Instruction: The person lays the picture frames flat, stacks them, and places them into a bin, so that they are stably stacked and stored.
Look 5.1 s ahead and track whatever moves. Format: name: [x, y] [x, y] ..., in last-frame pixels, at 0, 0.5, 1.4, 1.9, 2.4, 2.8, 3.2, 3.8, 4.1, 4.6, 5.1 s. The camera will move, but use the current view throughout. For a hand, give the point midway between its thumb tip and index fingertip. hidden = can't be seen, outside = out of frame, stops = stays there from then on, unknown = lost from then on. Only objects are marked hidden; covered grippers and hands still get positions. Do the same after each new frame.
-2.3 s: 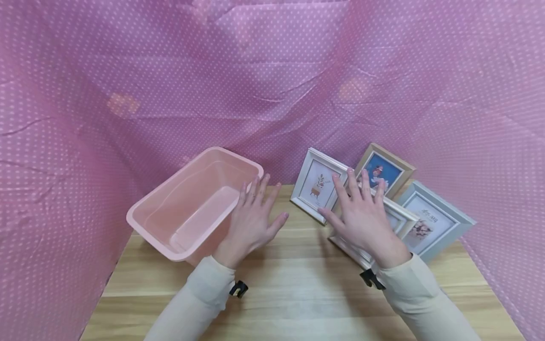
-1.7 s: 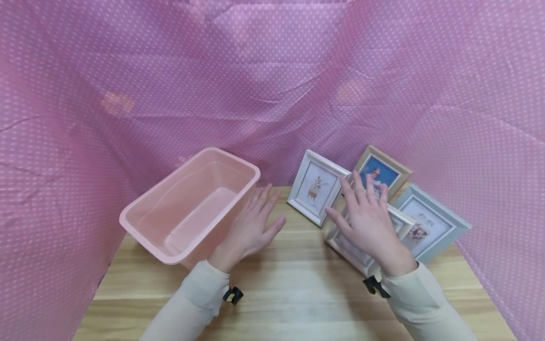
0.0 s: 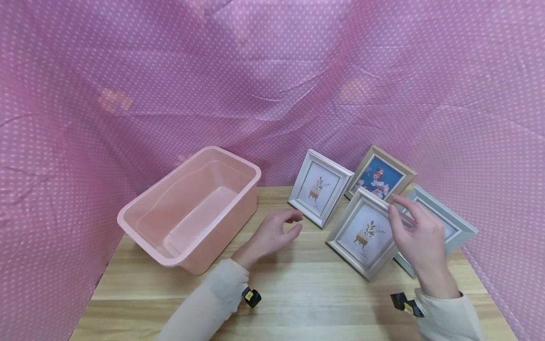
left hand: [297, 221] [303, 223] [317, 231] [323, 233] [328, 232] [328, 231] [328, 232] [325, 234] [324, 234] [324, 236] [321, 239]
right hand: [386, 202] [398, 210] [411, 222] [414, 227] [413, 230] [410, 232] [409, 231] [409, 228] [411, 226] [412, 225] [413, 221]

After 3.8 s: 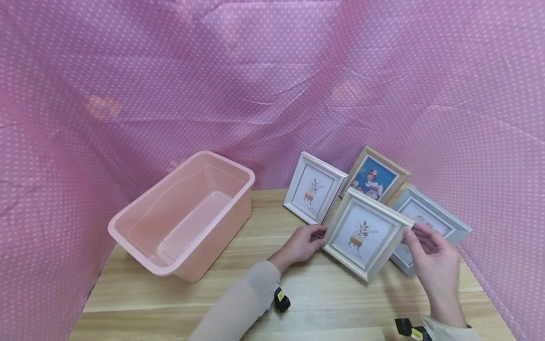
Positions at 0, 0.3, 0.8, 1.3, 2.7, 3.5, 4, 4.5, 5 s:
cream picture frame with plant print: [362, 234] [362, 233] [362, 234] [362, 235] [334, 229] [314, 227] [303, 226] [295, 227] [291, 231]
left hand: [321, 236] [320, 237] [320, 239] [317, 241] [294, 244] [278, 246] [267, 250] [261, 241] [259, 237]
right hand: [404, 228] [405, 226] [407, 225] [407, 221] [374, 208] [348, 201] [332, 196] [326, 195] [321, 198]

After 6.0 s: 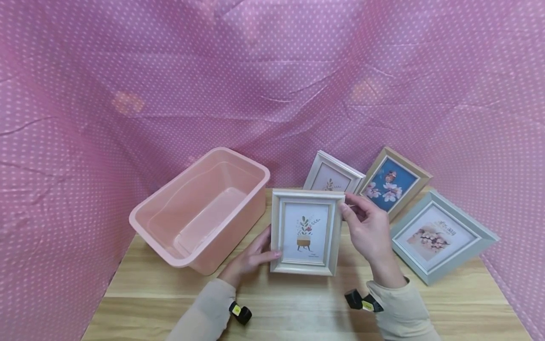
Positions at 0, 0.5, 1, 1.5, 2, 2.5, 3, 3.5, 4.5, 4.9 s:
left hand: [275, 234] [273, 250] [271, 260] [269, 260] [262, 256] [258, 253] [259, 250] [258, 246] [256, 235] [254, 233]
right hand: [336, 200] [340, 198] [341, 199] [341, 196] [344, 201] [346, 208] [350, 215] [352, 224] [353, 238] [352, 242]

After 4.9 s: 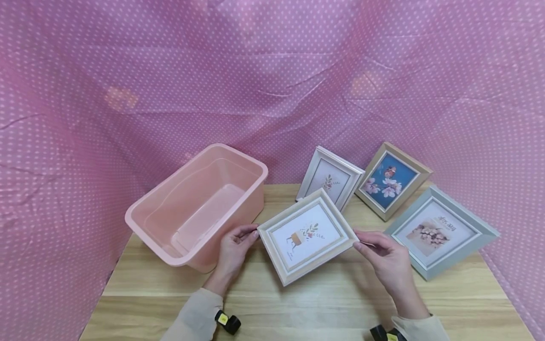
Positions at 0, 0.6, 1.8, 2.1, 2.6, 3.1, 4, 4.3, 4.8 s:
cream picture frame with plant print: [306, 236] [308, 237] [313, 242] [314, 243] [315, 245] [314, 247] [314, 250] stops
left hand: [252, 230] [257, 228] [267, 225] [269, 226] [271, 225] [273, 225] stops
right hand: [351, 239] [352, 248] [351, 263] [351, 265] [351, 267] [350, 270] [348, 274] stops

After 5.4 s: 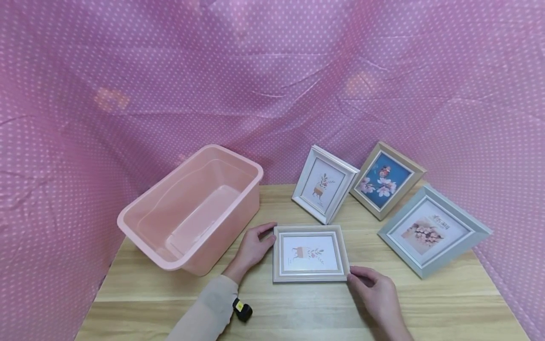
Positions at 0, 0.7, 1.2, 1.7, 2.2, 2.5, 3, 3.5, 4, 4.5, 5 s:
left hand: [270, 230] [269, 223] [273, 220] [275, 217] [279, 213] [280, 211] [284, 208] [286, 206] [286, 206] [286, 205] [285, 201]
right hand: [343, 272] [348, 248] [351, 228] [355, 214] [354, 202] [354, 197] [350, 189] [346, 183] [343, 184] [345, 183] [350, 177]

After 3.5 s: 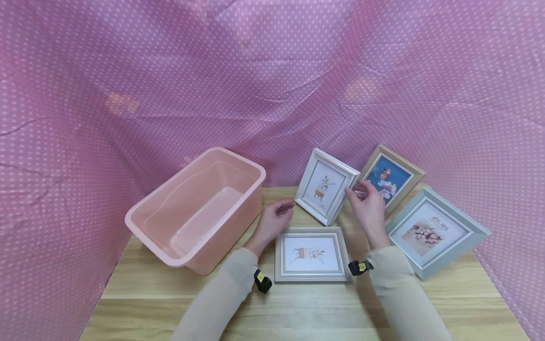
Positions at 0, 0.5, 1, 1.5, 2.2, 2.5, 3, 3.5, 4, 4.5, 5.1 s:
white picture frame with plant print: [324, 188] [324, 187] [325, 186] [328, 183] [327, 189] [326, 192] [324, 195] [320, 199] [317, 202] [315, 207] [316, 207]

